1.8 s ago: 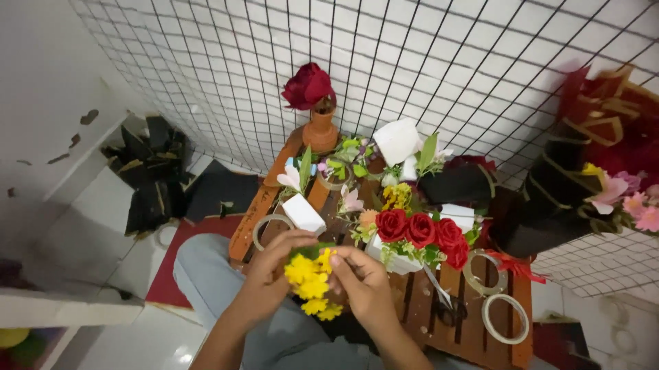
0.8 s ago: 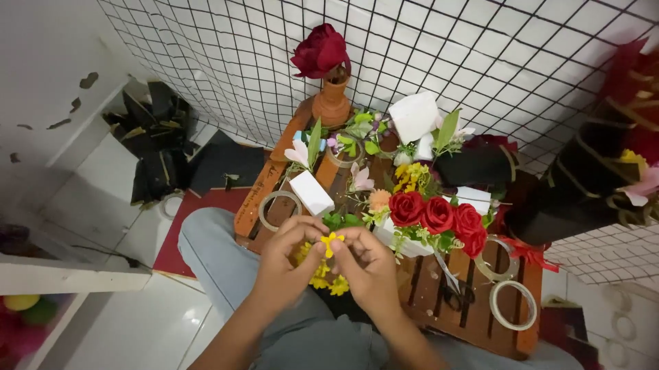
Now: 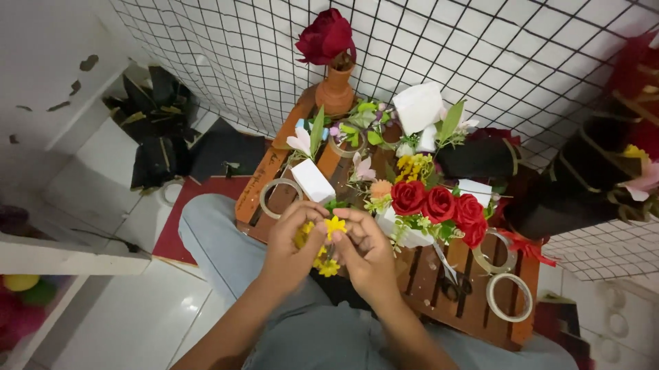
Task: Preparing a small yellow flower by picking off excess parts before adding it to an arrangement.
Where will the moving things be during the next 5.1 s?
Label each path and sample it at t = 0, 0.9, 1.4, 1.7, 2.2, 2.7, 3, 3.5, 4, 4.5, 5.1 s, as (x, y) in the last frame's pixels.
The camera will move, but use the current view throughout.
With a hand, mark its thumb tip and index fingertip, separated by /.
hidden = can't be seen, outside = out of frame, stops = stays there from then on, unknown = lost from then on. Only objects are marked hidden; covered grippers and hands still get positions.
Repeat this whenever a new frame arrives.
yellow artificial flower sprig with green leaves: (326, 239) (310, 236) (310, 239) (317, 240) (322, 247) (334, 235) (334, 242) (336, 241) stops
right hand: (333, 233)/(332, 215) (331, 228)/(328, 213) (331, 231)/(327, 220) (332, 232)/(327, 220) (338, 235)/(335, 230) (340, 238)/(336, 247) (342, 235)/(338, 244) (355, 219)/(347, 237) (353, 231)/(359, 214) (347, 234)/(353, 215) (345, 234)/(340, 233)

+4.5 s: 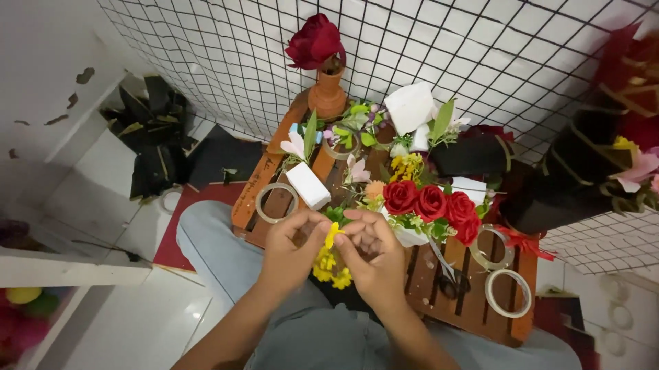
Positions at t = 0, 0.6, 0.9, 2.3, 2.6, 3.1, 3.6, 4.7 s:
left hand: (327, 222)/(333, 231) (339, 232)/(332, 233) (331, 234)/(329, 232) (325, 224)/(325, 234) (325, 227)/(325, 236) (322, 224)/(325, 234) (328, 233)/(326, 236) (327, 230)/(327, 235)
right hand: (337, 236)/(344, 217) (336, 236)/(332, 235) (340, 233)/(334, 243) (341, 231)/(330, 219) (342, 232)/(336, 243) (336, 237)/(334, 249) (338, 232)/(334, 249) (333, 233)/(328, 244)

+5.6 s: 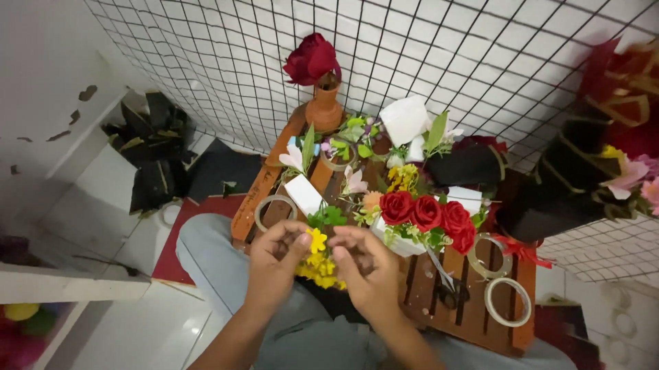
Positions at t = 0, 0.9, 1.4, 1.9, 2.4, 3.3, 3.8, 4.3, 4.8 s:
left hand: (308, 234)/(312, 236) (316, 243)/(320, 249) (319, 238)/(322, 243) (313, 235)/(316, 237) (316, 237)/(318, 241) (316, 238)/(316, 249) (314, 242)/(313, 251) (318, 242)/(308, 252) (311, 240)/(314, 253)
right hand: (338, 248)/(335, 232) (329, 240)/(331, 257) (336, 244)/(335, 232) (325, 245)/(335, 223) (332, 239)/(328, 246) (334, 236)/(329, 249) (330, 237)/(330, 258) (322, 243)/(318, 263) (328, 244)/(322, 261)

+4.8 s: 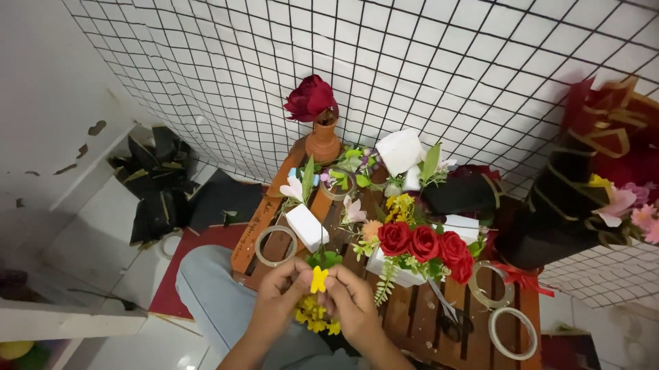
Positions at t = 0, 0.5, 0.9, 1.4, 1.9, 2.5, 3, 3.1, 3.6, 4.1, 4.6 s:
yellow artificial flower sprig with green leaves: (318, 293) (320, 293) (314, 280) (310, 275) (325, 263) (322, 272) (319, 273) (320, 272) (320, 273) (323, 276) (323, 291)
left hand: (310, 272)/(313, 286) (312, 265)/(315, 282) (295, 254)/(297, 267) (279, 239)/(277, 255) (310, 267)/(315, 257) (312, 272)/(309, 281) (310, 272)/(310, 281) (315, 274)/(317, 273) (316, 274)/(319, 276) (315, 271)/(319, 279) (315, 279)/(317, 288)
right hand: (327, 276)/(321, 294) (324, 277)/(325, 303) (304, 305)/(312, 274) (309, 300)/(310, 274) (318, 280)/(316, 277) (321, 279)/(328, 281) (327, 278)/(328, 292) (324, 278)/(325, 293) (320, 282)/(324, 285) (324, 279)/(325, 288) (331, 275)/(331, 299)

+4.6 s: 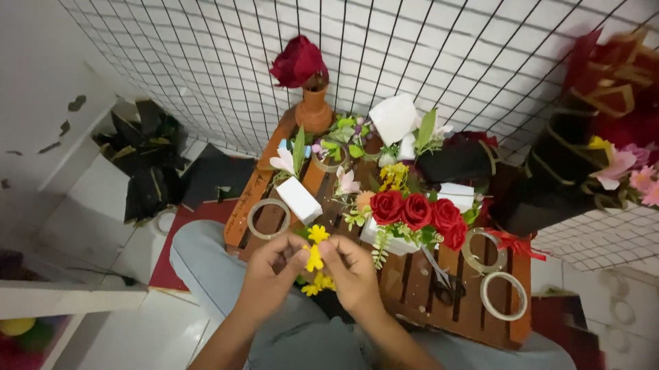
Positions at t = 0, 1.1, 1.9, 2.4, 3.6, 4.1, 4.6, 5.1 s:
yellow artificial flower sprig with green leaves: (316, 261) (310, 258) (311, 252) (313, 250) (305, 262) (305, 263) (301, 266) (299, 271)
left hand: (307, 249)/(309, 259) (302, 246)/(309, 252) (301, 248)/(303, 259) (310, 254)/(307, 260) (303, 252)/(302, 259) (310, 255)/(302, 264) (296, 249)/(294, 262) (295, 253)/(292, 266)
right hand: (324, 245)/(324, 268) (316, 250)/(312, 258) (322, 246)/(317, 254) (325, 246)/(320, 254) (316, 249)/(310, 258) (316, 249)/(309, 259) (315, 250)/(312, 263) (303, 258)/(303, 264)

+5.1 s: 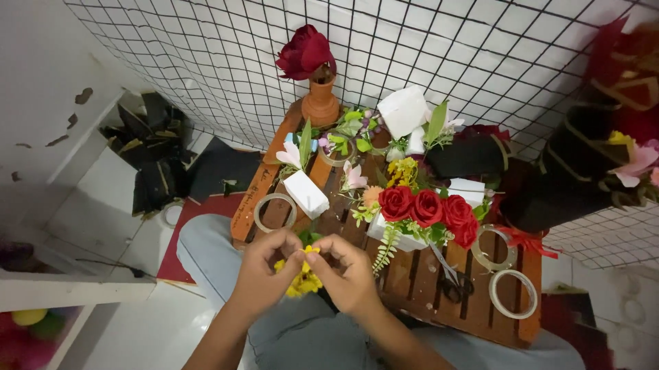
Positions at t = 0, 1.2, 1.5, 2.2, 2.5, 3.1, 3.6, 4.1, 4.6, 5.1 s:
yellow artificial flower sprig with green leaves: (306, 266) (314, 253) (312, 251) (311, 242) (306, 248) (315, 253) (315, 253) (315, 251) (312, 240) (311, 245)
left hand: (302, 248)/(299, 261) (315, 244)/(307, 256) (308, 243)/(305, 256) (309, 233)/(301, 248) (306, 232)/(303, 250) (309, 230)/(309, 244) (309, 230)/(309, 246) (310, 239)/(310, 254) (316, 245)/(305, 253) (304, 242)/(307, 254)
right hand: (310, 254)/(310, 259) (325, 243)/(317, 256) (321, 246)/(319, 260) (311, 247)/(309, 230) (315, 242)/(311, 253) (319, 244)/(321, 244) (326, 245)/(324, 238) (330, 242)/(322, 248) (324, 242)/(317, 253) (312, 246)/(312, 247)

